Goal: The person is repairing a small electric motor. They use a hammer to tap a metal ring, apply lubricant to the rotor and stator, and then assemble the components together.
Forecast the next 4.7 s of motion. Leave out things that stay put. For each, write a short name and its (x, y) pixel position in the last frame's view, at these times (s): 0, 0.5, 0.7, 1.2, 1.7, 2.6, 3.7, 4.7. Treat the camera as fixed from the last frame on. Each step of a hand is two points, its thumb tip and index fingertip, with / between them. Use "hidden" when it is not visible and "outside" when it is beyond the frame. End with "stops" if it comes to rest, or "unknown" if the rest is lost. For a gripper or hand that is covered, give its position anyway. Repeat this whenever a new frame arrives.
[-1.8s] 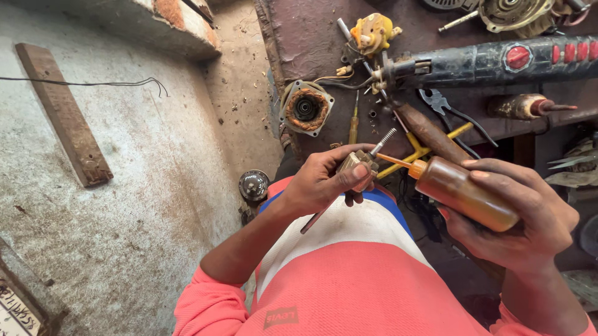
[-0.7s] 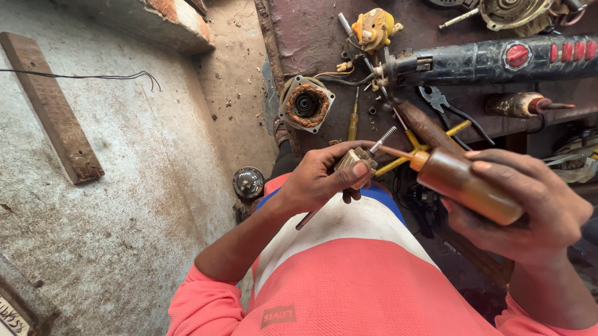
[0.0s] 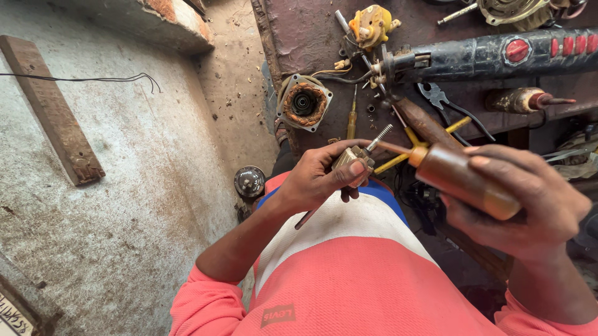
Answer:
metal rotor with shaft: (354, 164) (354, 164) (355, 164) (356, 163) (359, 167) (382, 174) (369, 139) (384, 156)
amber oil bottle with nozzle: (464, 181) (461, 183) (479, 172) (472, 179) (471, 180) (551, 201) hidden hidden
left hand: (359, 164)/(371, 147) (360, 164)/(373, 147) (360, 164)/(373, 147) (374, 176)/(375, 145) (381, 189)/(376, 145) (377, 159)/(397, 159) (358, 154)/(376, 121) (297, 140)/(291, 66)
right hand: (445, 191)/(483, 156) (444, 189)/(481, 153) (448, 185)/(489, 149) (448, 188)/(485, 155) (447, 195)/(482, 158) (541, 224)/(585, 191) unknown

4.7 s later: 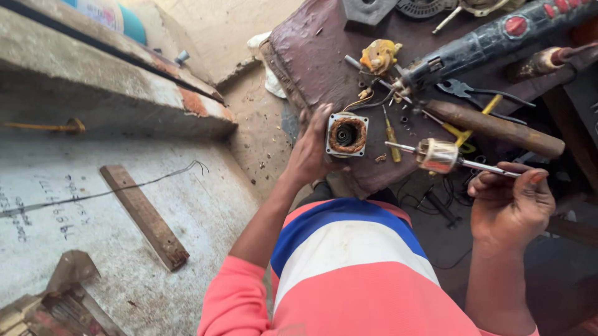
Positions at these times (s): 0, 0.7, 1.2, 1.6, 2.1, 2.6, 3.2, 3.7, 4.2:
metal rotor with shaft: (437, 156) (385, 142) (382, 146) (384, 147) (379, 146) (376, 148) (377, 139) (379, 138) (386, 142)
square stator with copper windings: (347, 135) (360, 142) (364, 147) (366, 146) (366, 146) (366, 147) (369, 143) (370, 142) (376, 144)
left hand: (349, 170)/(328, 110) (371, 162)/(345, 125) (377, 162)/(349, 131) (378, 162)/(350, 131) (378, 162)/(348, 128) (378, 164)/(347, 122) (379, 161)/(350, 119) (379, 160)/(358, 116) (381, 161)/(365, 116)
right hand: (540, 178)/(507, 178) (425, 148)/(422, 139) (411, 151)/(412, 143) (409, 157)/(407, 146) (402, 155)/(406, 145) (402, 162)/(418, 147) (414, 134)/(406, 118) (405, 135)/(405, 129) (410, 147)/(408, 131)

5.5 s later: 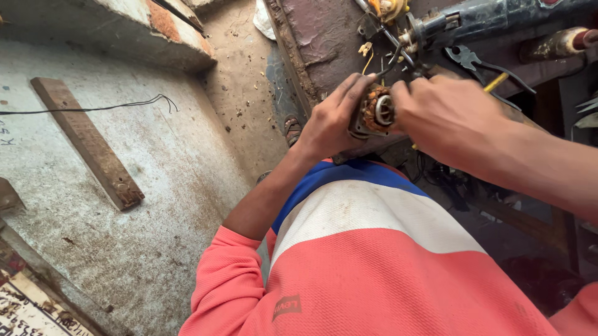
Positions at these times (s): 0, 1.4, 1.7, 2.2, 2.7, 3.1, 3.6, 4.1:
left hand: (376, 133)/(367, 74) (378, 132)/(358, 68) (392, 127)/(370, 63) (384, 129)/(372, 65) (387, 122)/(387, 76) (379, 125)/(384, 75) (373, 110)/(394, 80) (365, 113)/(389, 85)
right hand: (411, 124)/(419, 104) (424, 97)/(412, 75) (423, 96)/(423, 87) (418, 111)/(415, 107) (419, 118)/(418, 109) (408, 110)/(410, 105) (403, 110)/(405, 108) (398, 111)/(401, 116)

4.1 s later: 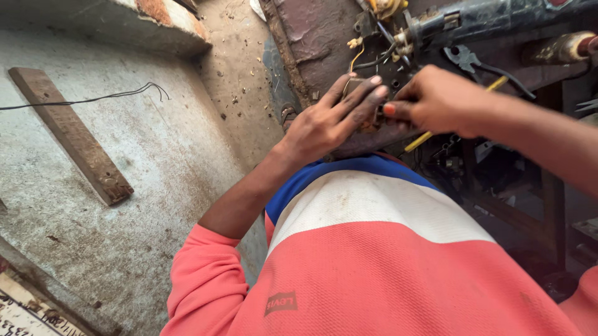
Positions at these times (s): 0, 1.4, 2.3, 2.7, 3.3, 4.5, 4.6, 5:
metal rotor with shaft: (380, 112) hidden hidden hidden hidden (403, 114) (416, 125) (429, 133)
square stator with copper windings: (367, 112) (371, 95) (373, 98) (377, 92) (379, 96) (352, 67) (357, 76) (370, 86)
round brass-coloured motor end cover: hidden (352, 86) (347, 88) (350, 83) (353, 83) (326, 54) (331, 58) (349, 79)
left hand: (355, 115)/(379, 88) (346, 97)/(368, 81) (365, 103)/(348, 71) (373, 106)/(353, 68) (373, 105)/(358, 70) (343, 73)/(342, 52) (346, 71)/(350, 59) (364, 105)/(342, 43)
right hand: (389, 113)/(393, 117) (391, 110)/(382, 105) (389, 113)/(382, 107) (392, 116)/(389, 101) (395, 116)/(392, 110) (424, 131)/(418, 127) (435, 139)/(426, 136) (444, 150)/(433, 145)

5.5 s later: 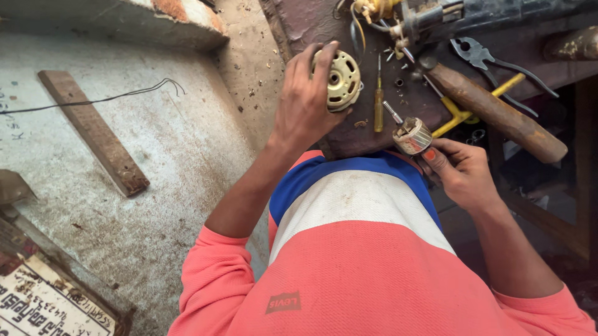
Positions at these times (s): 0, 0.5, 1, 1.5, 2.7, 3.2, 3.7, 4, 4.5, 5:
metal rotor with shaft: (412, 136) (398, 109) stops
round brass-coloured motor end cover: (336, 79) (338, 85) (337, 86) (336, 84) (338, 83) (331, 82) (333, 77) (340, 75) (345, 66) (345, 48)
left hand: (348, 108)/(333, 44) (360, 106)/(335, 60) (357, 105)/(324, 52) (360, 104)/(324, 58) (362, 103)/(330, 65) (362, 100)/(323, 67) (363, 91)/(321, 60) (369, 88)/(330, 64) (376, 85)/(328, 49) (381, 69)/(329, 23)
right hand: (426, 154)/(419, 147) (397, 137)/(399, 131) (404, 124)/(411, 118) (394, 74)/(370, 59) (374, 55)/(357, 51) (375, 62)/(352, 51) (374, 48)/(355, 38) (374, 47)/(354, 38) (385, 32)/(359, 28) (377, 28)/(363, 8)

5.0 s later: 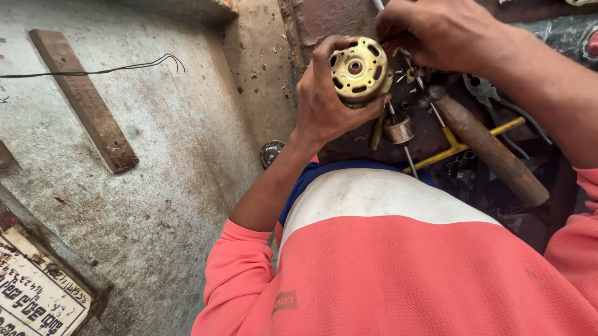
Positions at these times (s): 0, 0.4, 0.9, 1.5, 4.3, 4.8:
metal rotor with shaft: (399, 129) (399, 129) (399, 129) (399, 129) (372, 60) (375, 54)
round brass-coloured motor end cover: (357, 69) (359, 64) (359, 44) (352, 37) hidden hidden
left hand: (389, 95)/(345, 42) (386, 91)/(347, 34) (382, 74)/(356, 22) (367, 35)/(363, 22) unknown
right hand: (392, 51)/(381, 29) (399, 47)/(381, 22) (414, 45)/(399, 14) (401, 155)/(410, 149) (377, 90)/(402, 59) (377, 81)/(395, 63)

